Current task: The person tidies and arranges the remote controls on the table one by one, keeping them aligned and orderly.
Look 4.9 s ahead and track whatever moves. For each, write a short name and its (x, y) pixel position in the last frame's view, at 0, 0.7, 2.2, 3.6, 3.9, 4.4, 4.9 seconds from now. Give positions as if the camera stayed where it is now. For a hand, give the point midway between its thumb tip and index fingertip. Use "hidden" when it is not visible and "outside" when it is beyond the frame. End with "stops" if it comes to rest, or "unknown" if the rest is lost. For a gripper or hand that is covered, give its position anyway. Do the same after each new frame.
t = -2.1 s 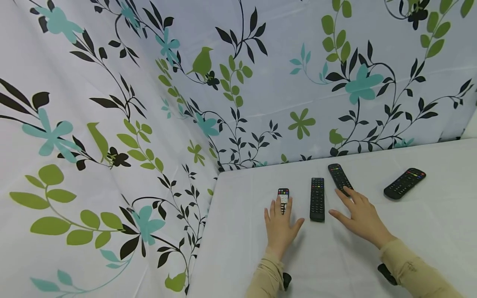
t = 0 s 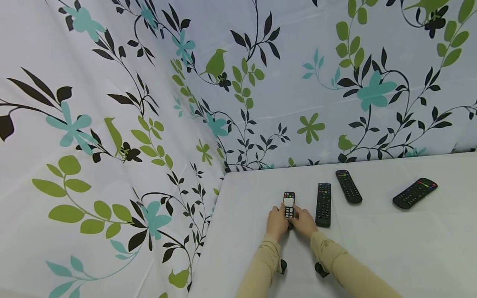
small black remote with white buttons: (289, 209) (291, 211) (295, 219) stops
long rectangular black remote: (323, 204) (323, 204) (323, 204) (324, 203) (324, 204) (323, 210) (323, 216)
left hand: (280, 208) (282, 210) (285, 214) (316, 211) (316, 211) (316, 217) (315, 223)
right hand: (288, 211) (290, 214) (296, 218) (326, 208) (325, 209) (323, 214) (322, 220)

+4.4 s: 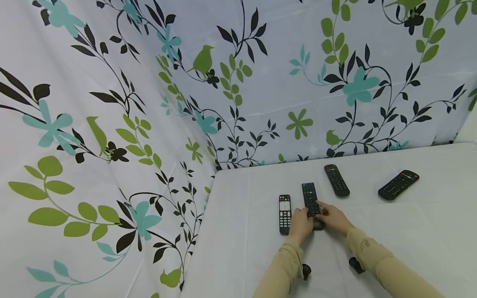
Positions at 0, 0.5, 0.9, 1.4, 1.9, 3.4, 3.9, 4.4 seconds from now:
left hand: (305, 212) (304, 217) (303, 218) (302, 213) (314, 197) unknown
right hand: (313, 208) (311, 214) (311, 214) (317, 209) (323, 196) (343, 182) (345, 187) (345, 195)

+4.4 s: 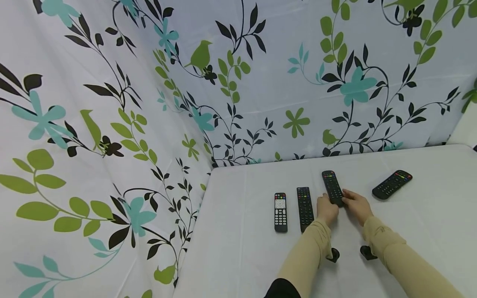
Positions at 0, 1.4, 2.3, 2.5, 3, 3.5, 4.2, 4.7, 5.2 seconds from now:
rounded black remote: (333, 189) (333, 200) (334, 204) (334, 203) (333, 204) (333, 204) (333, 207) (334, 208) (330, 201)
left hand: (325, 199) (327, 212) (327, 217) (327, 217) (327, 218) (327, 218) (330, 223) (330, 213) (348, 184)
right hand: (340, 194) (340, 209) (340, 214) (340, 214) (342, 212) (344, 214) (340, 219) (351, 211) (385, 183)

